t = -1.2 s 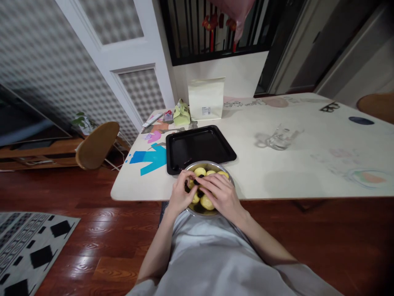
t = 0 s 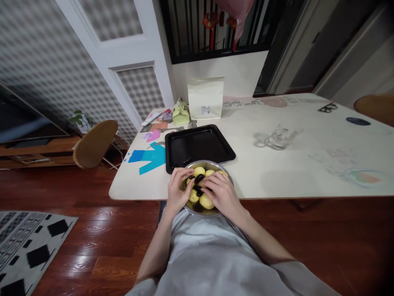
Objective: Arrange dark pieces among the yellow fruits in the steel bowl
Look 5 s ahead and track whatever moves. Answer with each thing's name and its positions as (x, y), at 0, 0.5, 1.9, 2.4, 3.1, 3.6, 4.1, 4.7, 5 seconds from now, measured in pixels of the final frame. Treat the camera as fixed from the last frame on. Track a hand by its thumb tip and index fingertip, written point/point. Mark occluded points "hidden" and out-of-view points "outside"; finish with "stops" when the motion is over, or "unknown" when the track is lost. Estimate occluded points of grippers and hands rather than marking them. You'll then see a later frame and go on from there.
dark oblong grape: hidden hidden (184, 160) (185, 160) (207, 193) stops
dark oblong grape: hidden hidden hidden hidden hidden hidden (178, 165) (201, 183) (204, 186)
left hand: (194, 179)/(193, 172) (201, 187)/(204, 183) (186, 162)/(189, 159) (188, 162)/(191, 158) (209, 197)/(215, 192) (173, 165)/(177, 162) (175, 166)/(180, 164) (207, 183)/(212, 178) (200, 175)/(204, 171)

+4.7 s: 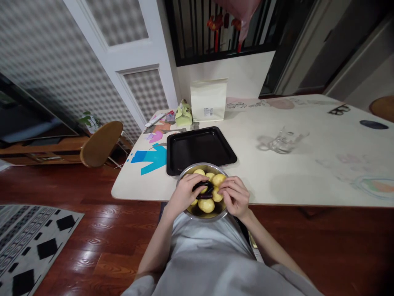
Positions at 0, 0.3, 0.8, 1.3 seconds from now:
left hand: (206, 186)/(211, 181) (199, 177)/(204, 174) (195, 166)/(198, 168) (186, 167)/(191, 168)

